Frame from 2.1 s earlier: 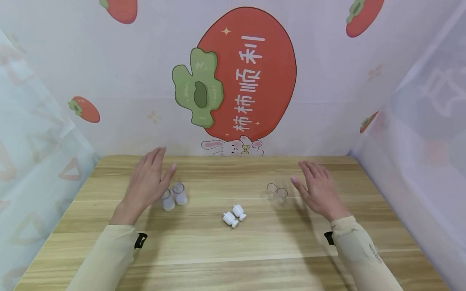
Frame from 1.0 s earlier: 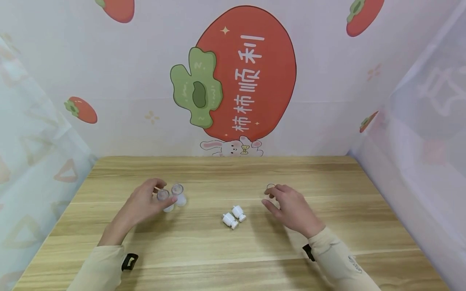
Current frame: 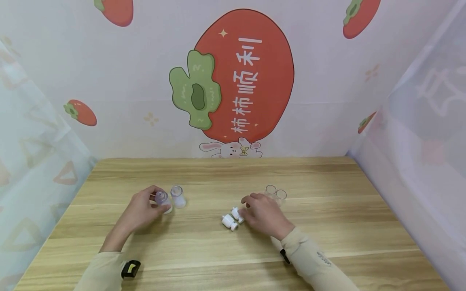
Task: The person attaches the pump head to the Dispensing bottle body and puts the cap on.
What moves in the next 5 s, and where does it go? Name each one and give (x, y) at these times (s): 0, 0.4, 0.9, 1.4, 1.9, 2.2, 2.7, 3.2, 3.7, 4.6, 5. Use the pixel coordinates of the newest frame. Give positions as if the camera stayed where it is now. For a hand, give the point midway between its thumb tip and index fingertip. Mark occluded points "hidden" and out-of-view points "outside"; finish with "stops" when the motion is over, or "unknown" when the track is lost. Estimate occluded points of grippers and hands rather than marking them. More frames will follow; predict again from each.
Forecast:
clear bottle body: (164, 202) (160, 196) (157, 182) (162, 177) (171, 177) (181, 179) (195, 185) (206, 191) (215, 196) (220, 200) (222, 201)
white pump head: (237, 215) (237, 214) (237, 213) (239, 212) (240, 212) (242, 211) (249, 208) (256, 202) (257, 199) (255, 189) (251, 191)
left hand: (162, 202) (159, 196) (157, 182) (162, 176) (171, 178) (181, 181) (196, 185) (207, 192) (213, 198) (218, 203) (219, 203)
right hand: (237, 209) (235, 210) (233, 212) (234, 212) (234, 212) (235, 211) (242, 208) (249, 203) (251, 201) (247, 193) (244, 194)

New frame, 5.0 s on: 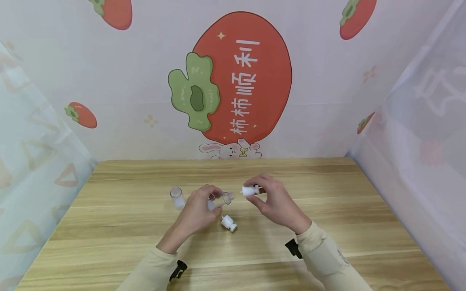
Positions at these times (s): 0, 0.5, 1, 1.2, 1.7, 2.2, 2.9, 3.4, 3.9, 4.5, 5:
white pump head: (250, 191) (244, 193) (240, 197) (239, 197) (240, 197) (241, 195) (241, 194) (246, 193) (245, 193) (241, 194) (241, 194)
right hand: (242, 195) (236, 197) (233, 200) (233, 201) (232, 201) (233, 196) (233, 193) (236, 193) (235, 196) stops

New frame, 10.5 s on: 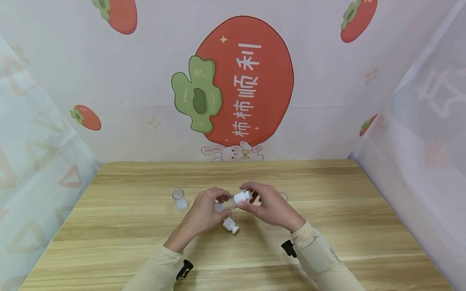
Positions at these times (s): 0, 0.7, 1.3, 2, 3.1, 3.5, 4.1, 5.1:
right hand: (235, 201) (235, 203) (234, 201) (234, 203) (234, 201) (234, 203) (250, 198) (275, 200)

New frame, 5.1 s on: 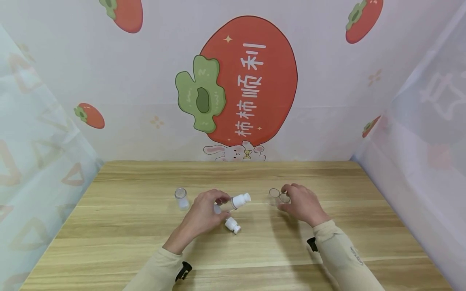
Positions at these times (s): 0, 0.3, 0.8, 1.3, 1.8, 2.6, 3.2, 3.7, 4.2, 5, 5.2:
clear bottle body: (224, 206) (225, 206) (225, 206) (224, 206) (225, 207) (229, 208) (228, 208) (228, 208) (226, 207) (220, 191) (220, 189)
white pump head: (242, 200) (242, 199) (242, 200) (241, 200) (242, 200) (245, 202) (245, 202) (245, 202) (243, 201) (219, 176) (220, 175)
clear plastic cap: (284, 200) (284, 201) (288, 193) (267, 194) (256, 196) (248, 202) (248, 202) (248, 201) (246, 200) (219, 175) (220, 173)
right hand: (277, 201) (279, 201) (282, 194) (268, 193) (257, 196) (246, 203) (245, 203) (244, 203) (246, 198) (242, 218) (239, 219)

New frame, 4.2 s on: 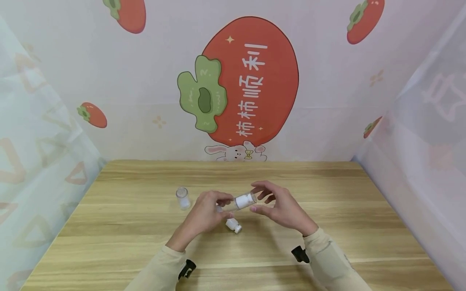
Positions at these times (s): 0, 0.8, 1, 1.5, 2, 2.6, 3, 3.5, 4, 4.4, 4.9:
clear bottle body: (226, 206) (221, 190) stops
clear bottle body: (183, 198) (183, 198) (183, 198) (183, 198) (183, 197) (182, 196) (182, 196) (193, 196) (209, 201) (214, 202) (216, 203)
white pump head: (244, 200) (220, 176) stops
white pump head: (234, 226) (234, 226) (234, 226) (234, 226) (234, 226) (232, 222) (232, 222) (237, 218) (245, 210) (248, 205) (247, 199)
clear plastic cap: (247, 200) (220, 174) stops
left hand: (231, 209) (218, 185) (218, 183) (215, 182) (195, 179) (183, 195) (182, 197) (192, 196) (210, 201) (217, 201) (218, 200)
right hand: (247, 198) (243, 217) (240, 219) (235, 217) (229, 219) (226, 224) (226, 226) (231, 221) (239, 212) (240, 207) (240, 200)

